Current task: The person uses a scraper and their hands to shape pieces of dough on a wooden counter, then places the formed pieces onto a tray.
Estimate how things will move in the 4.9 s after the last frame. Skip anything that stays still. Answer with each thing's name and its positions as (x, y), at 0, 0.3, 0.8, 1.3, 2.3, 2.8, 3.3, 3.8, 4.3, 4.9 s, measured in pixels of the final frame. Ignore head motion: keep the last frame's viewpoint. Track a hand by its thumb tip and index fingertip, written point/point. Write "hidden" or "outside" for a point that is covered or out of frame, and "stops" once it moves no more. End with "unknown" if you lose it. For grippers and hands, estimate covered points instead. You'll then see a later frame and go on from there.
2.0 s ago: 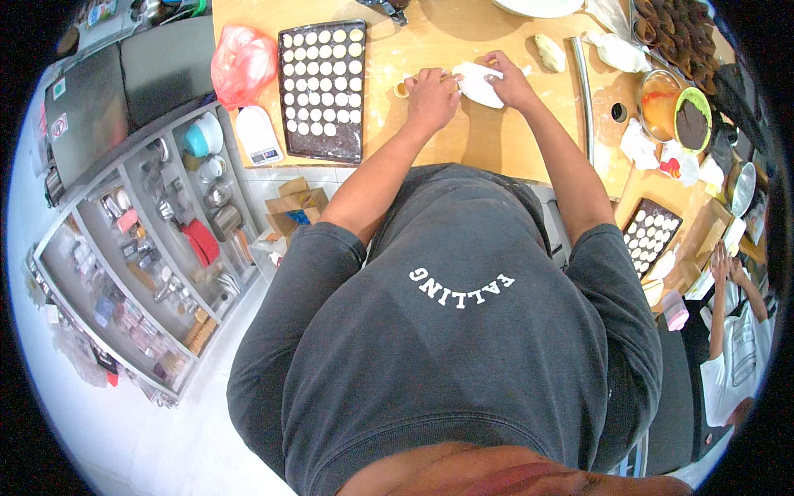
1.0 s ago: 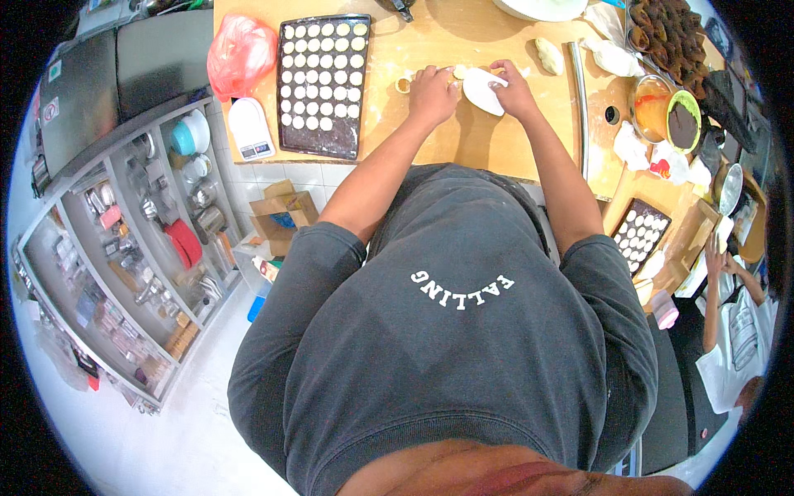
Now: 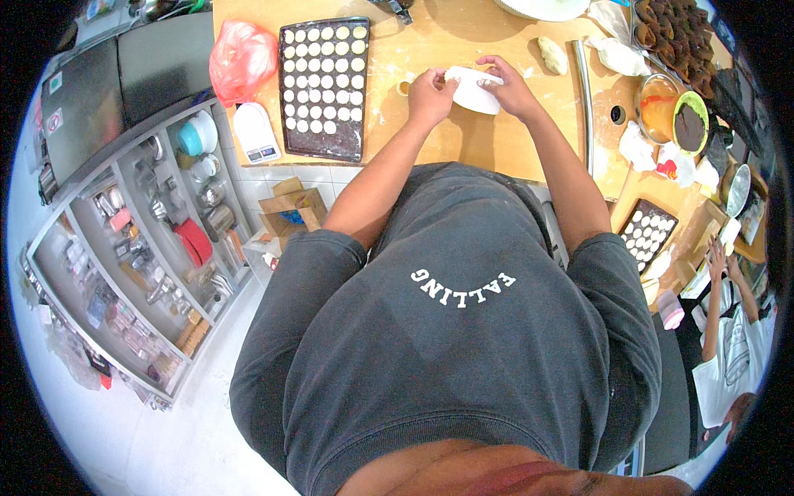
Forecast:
white plastic dough scraper: (473, 91) (464, 103) (416, 137) (394, 148) stops
small round dough disc: (443, 82) (434, 90) (389, 132) (349, 135) (332, 135) (349, 127) stops
left hand: (456, 80)/(445, 77) (447, 92)/(434, 88) (397, 130)/(390, 127) (346, 138)/(343, 136) (332, 140)/(332, 130) (351, 131)/(350, 125) (351, 127)/(352, 116) (349, 130)/(351, 117) stops
right hand: (480, 84)/(476, 64) (478, 101)/(475, 81) (434, 132)/(430, 117) (415, 142)/(411, 130) (407, 132)/(421, 119) (405, 133)/(419, 125) (405, 134)/(420, 125) (406, 135)/(420, 128) stops

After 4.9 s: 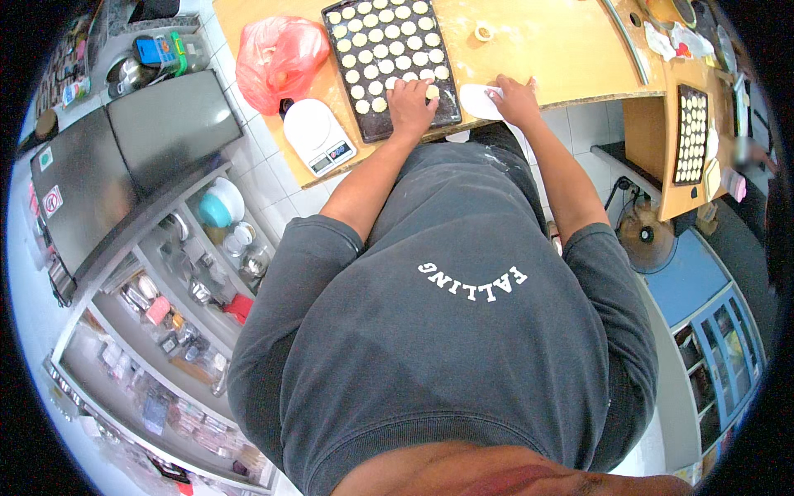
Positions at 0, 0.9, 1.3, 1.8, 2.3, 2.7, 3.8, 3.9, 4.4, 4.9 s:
white plastic dough scraper: (480, 102) (572, 58) (600, 52) stops
lump of pale dough: outside outside outside (609, 26) (592, 33) (527, 73) (536, 62) (569, 60) (640, 36) (676, 46)
left hand: (436, 101)/(432, 83) (537, 35)/(525, 17) (581, 3)/outside (612, 27)/(603, 24) (593, 33)/(588, 27) (538, 85)/(527, 70) (555, 82)/(524, 45) (581, 83)/(555, 38) (628, 55)/(595, 18) (624, 69)/(593, 43)
right hand: (490, 91)/(500, 85) (578, 66)/(577, 58) (622, 55)/(622, 44) (637, 36)/(639, 12) (640, 49)/(643, 9) (589, 130)/(588, 49) (588, 60)/(579, 24) (608, 50)/(576, 27) (645, 36)/(639, 16) (678, 38)/(676, 26)

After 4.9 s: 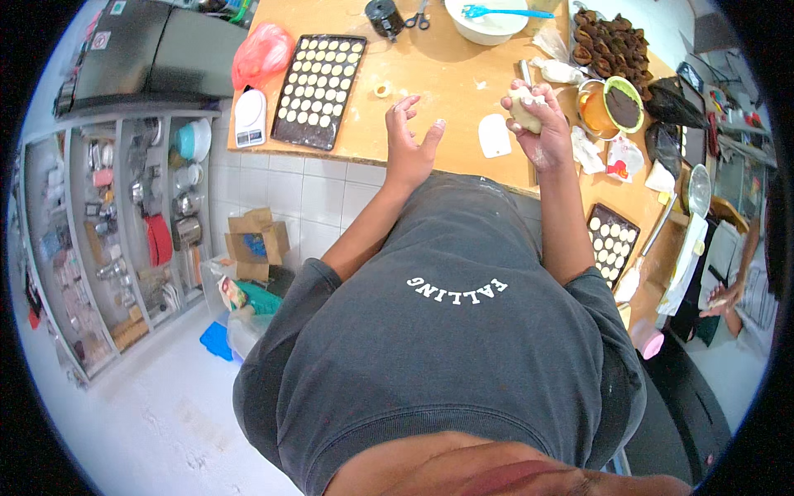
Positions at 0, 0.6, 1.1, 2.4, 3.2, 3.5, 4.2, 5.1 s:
lump of pale dough: (526, 109) (436, 106) (295, 129) (419, 92) (412, 88) (402, 116) (397, 119) (431, 91)
left hand: (442, 126)/(417, 98) (403, 118)/(415, 115) (334, 119)/(327, 127) (314, 109)/(318, 87) (298, 140)/(301, 117) (299, 143)/(302, 119) (320, 128)/(324, 107) (326, 103)/(328, 85)
right hand: (529, 100)/(533, 88) (491, 93)/(488, 68) (428, 95)/(434, 91) (413, 104)/(422, 85) (419, 101)/(423, 85) (408, 132)/(410, 116) (404, 134)/(404, 119) (435, 107)/(437, 92)

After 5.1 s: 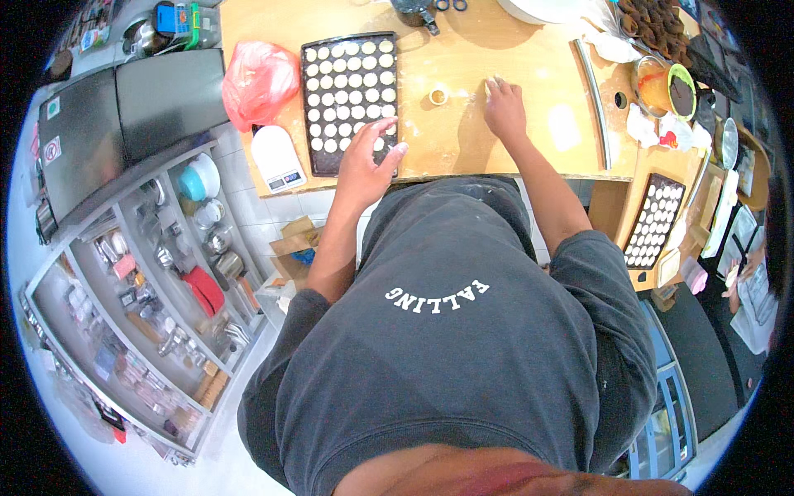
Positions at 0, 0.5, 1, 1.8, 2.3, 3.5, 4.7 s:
lump of pale dough: (491, 88) (425, 107) (416, 98) (412, 142) (423, 126) (444, 135) (407, 70)
left hand: (401, 149)/(392, 121) (346, 200)/(333, 176) (331, 214)/(317, 194) (351, 215)/(339, 193) (353, 213)/(340, 191) (364, 204)/(353, 180) (367, 214)/(355, 192)
right hand: (491, 99)/(488, 81) (422, 105)/(423, 97) (416, 101)/(411, 89) (412, 147)/(406, 137) (426, 132)/(424, 118) (447, 152)/(444, 131) (406, 77)/(404, 64)

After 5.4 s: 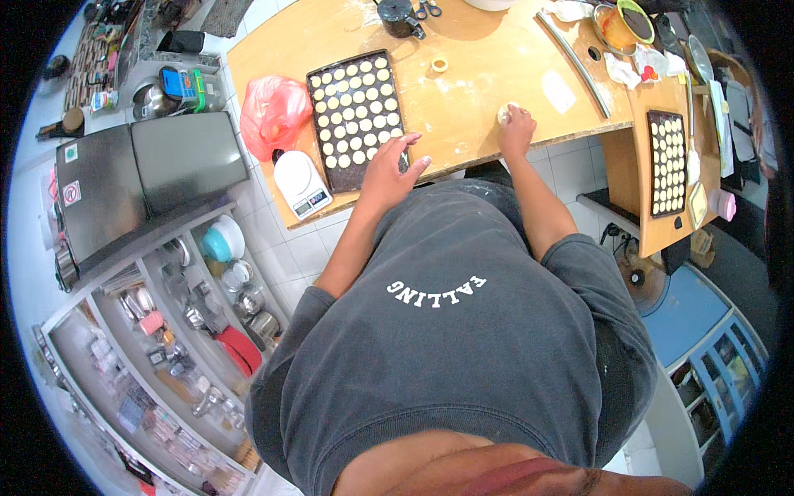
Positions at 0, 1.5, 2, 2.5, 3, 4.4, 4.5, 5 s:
lump of pale dough: (506, 115) (468, 125) (482, 123) (492, 86) (537, 70) (553, 81) (538, 89) (475, 89)
left hand: (426, 162)/(416, 139) (402, 197)/(391, 174) (409, 190)/(396, 167) (450, 136)/(433, 109) (532, 70)/(524, 60) (495, 93)/(476, 79) (483, 94)/(466, 80) (397, 136)/(388, 123)
right hand: (502, 117)/(507, 104) (473, 133)/(467, 120) (488, 132)/(483, 116) (513, 81)/(486, 73) (553, 72)/(539, 61) (546, 95)/(547, 83) (532, 102)/(534, 88) (455, 97)/(458, 99)

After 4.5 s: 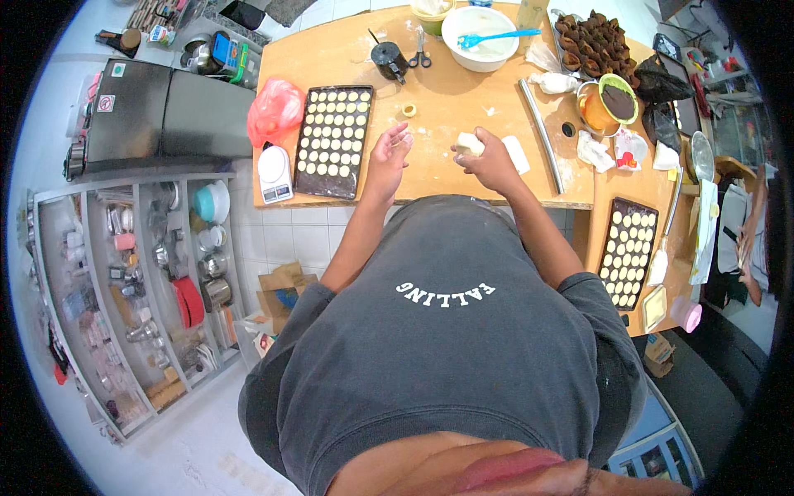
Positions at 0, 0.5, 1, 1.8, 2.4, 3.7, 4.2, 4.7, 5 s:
lump of pale dough: (469, 145) (410, 134) (343, 166) (439, 149) (433, 145) (380, 159) (399, 167) (329, 160) (308, 158)
left hand: (408, 138)/(405, 125) (338, 156)/(339, 145) (331, 148)/(346, 150) (345, 156)/(340, 126) (441, 128)/(419, 131) (381, 137)/(378, 143) (343, 172)/(323, 131) (310, 136)/(343, 136) (320, 150)/(315, 153)
right hand: (458, 155)/(466, 144) (390, 137)/(395, 140) (339, 146)/(348, 128) (438, 128)/(441, 130) (506, 110)/(500, 111) (505, 102)/(484, 106) (416, 131)/(398, 140) (328, 149)/(334, 140) (390, 126)/(385, 134)

